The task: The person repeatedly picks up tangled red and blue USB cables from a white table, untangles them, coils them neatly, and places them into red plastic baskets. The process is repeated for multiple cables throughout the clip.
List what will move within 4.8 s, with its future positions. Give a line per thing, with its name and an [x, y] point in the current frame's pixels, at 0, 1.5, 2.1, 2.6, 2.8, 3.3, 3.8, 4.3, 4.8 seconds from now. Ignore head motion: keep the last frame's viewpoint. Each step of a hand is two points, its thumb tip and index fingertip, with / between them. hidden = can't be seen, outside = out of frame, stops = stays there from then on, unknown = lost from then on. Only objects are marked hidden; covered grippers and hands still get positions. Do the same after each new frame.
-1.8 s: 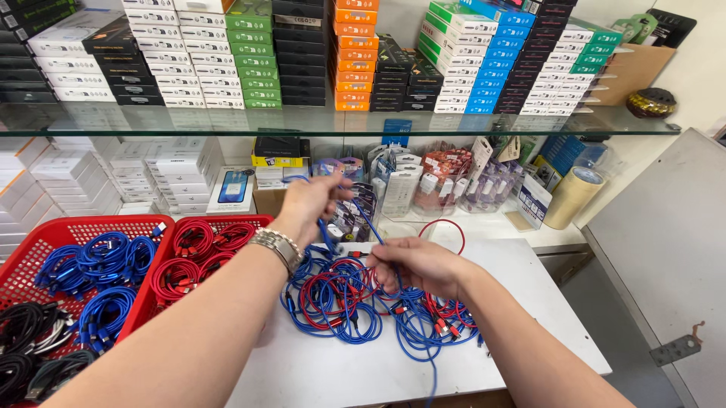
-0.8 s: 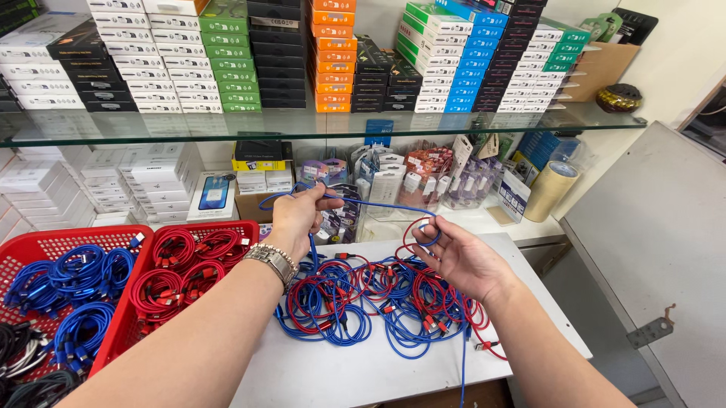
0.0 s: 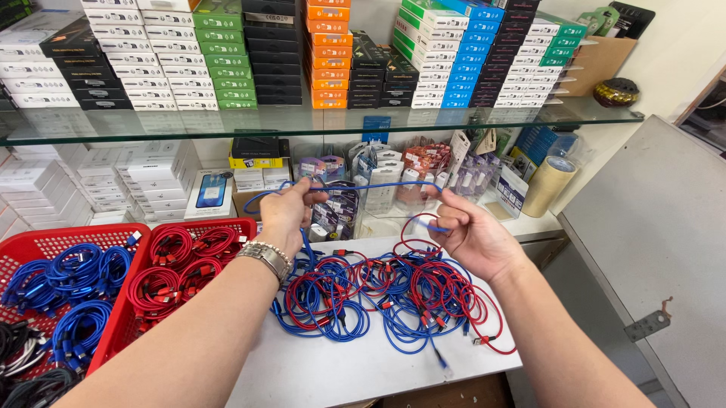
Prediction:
blue USB cable: [363, 187] [352, 208] [339, 186] [334, 187] [321, 190] [338, 197] [345, 213] [340, 197] [334, 201]
left hand: [306, 179]/[316, 187] [345, 193]/[342, 216] [319, 188]/[331, 212] [323, 141]/[342, 147] [319, 139]/[336, 142] [338, 157]/[352, 163] [346, 208]/[356, 222] [332, 160]/[352, 167] [325, 197]/[327, 226]
right hand: [449, 190]/[429, 191] [365, 206]/[360, 220] [371, 184]/[370, 194] [364, 201]/[352, 203] [323, 253]/[312, 264] [321, 253]/[319, 275] [381, 171]/[376, 187] [336, 235]/[321, 250] [396, 169]/[389, 180]

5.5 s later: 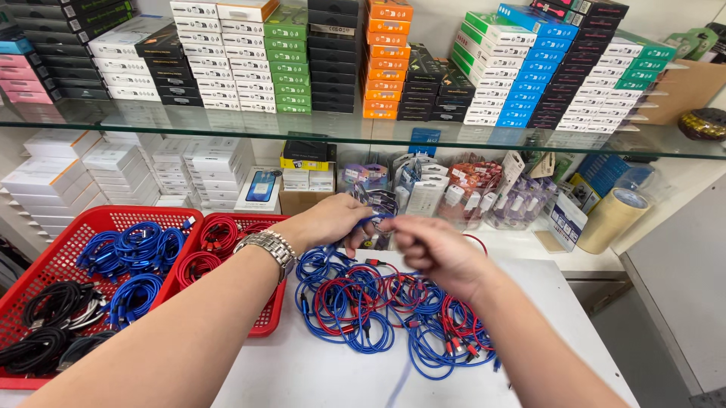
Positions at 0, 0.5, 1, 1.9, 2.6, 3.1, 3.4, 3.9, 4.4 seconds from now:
blue USB cable: [372, 222] [403, 193] [377, 242] [379, 247] [366, 237] [384, 239] [398, 245] [390, 246] [393, 235]
left hand: [371, 211]/[367, 232] [392, 161]/[413, 164] [385, 217]/[387, 247] [389, 214]/[388, 239] [379, 215]/[375, 229] [405, 214]/[405, 236] [395, 238]/[400, 244] [383, 239]/[374, 220] [385, 227]/[392, 220]
right hand: [399, 219]/[385, 227] [389, 241]/[373, 245] [427, 228]/[416, 235] [433, 226]/[423, 236] [383, 234]/[374, 233] [408, 232]/[397, 236] [418, 234]/[416, 237] [396, 233]/[405, 227] [419, 223]/[405, 219]

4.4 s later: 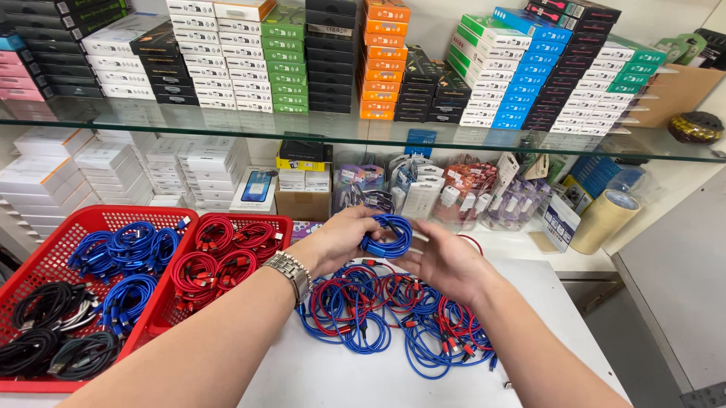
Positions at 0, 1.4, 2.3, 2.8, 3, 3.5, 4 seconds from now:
blue USB cable: [388, 236] [237, 235] [146, 290] [130, 297] stops
red USB cable: [458, 312] [458, 312] [458, 312] [458, 312] [458, 312] [458, 312] [469, 299]
left hand: [380, 227]/[386, 220] [198, 232]/[208, 235] [113, 298]/[106, 290] [187, 238]/[190, 236] [254, 230]/[259, 228] [386, 239]/[387, 241] [441, 262]/[444, 241]
right hand: [414, 223]/[399, 219] [248, 229]/[246, 226] [138, 269]/[131, 264] [199, 247]/[202, 239] [268, 245]/[272, 242] [436, 271]/[439, 268] [461, 278]/[462, 279]

